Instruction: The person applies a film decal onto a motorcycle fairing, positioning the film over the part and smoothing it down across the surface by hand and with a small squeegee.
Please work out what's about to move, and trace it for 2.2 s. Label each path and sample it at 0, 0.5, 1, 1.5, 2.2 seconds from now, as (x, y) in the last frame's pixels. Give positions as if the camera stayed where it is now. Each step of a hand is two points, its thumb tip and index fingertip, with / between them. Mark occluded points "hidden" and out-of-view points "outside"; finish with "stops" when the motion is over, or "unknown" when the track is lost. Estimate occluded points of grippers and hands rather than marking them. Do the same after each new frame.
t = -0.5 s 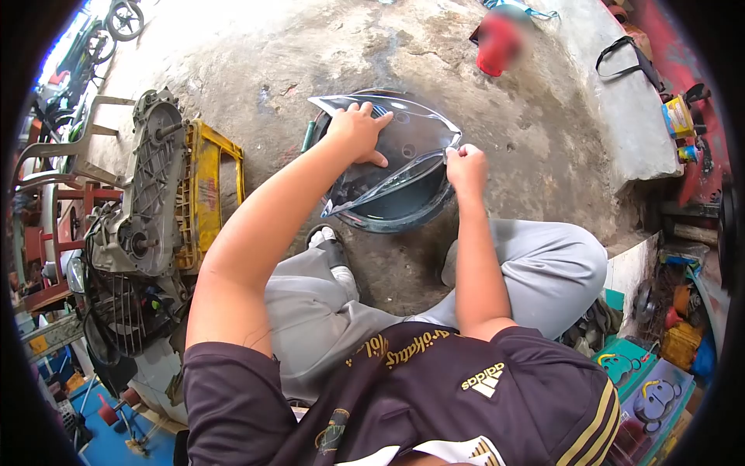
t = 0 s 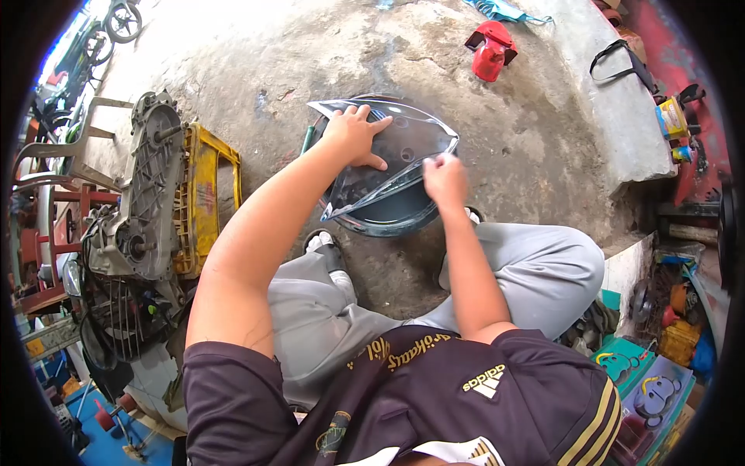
small squeegee: (432, 162) (427, 164) (452, 158) (429, 166) (416, 169)
right hand: (430, 159)/(437, 167) (425, 161)/(434, 170) (442, 159)/(449, 166) (430, 162)/(439, 170) (417, 169)/(425, 175)

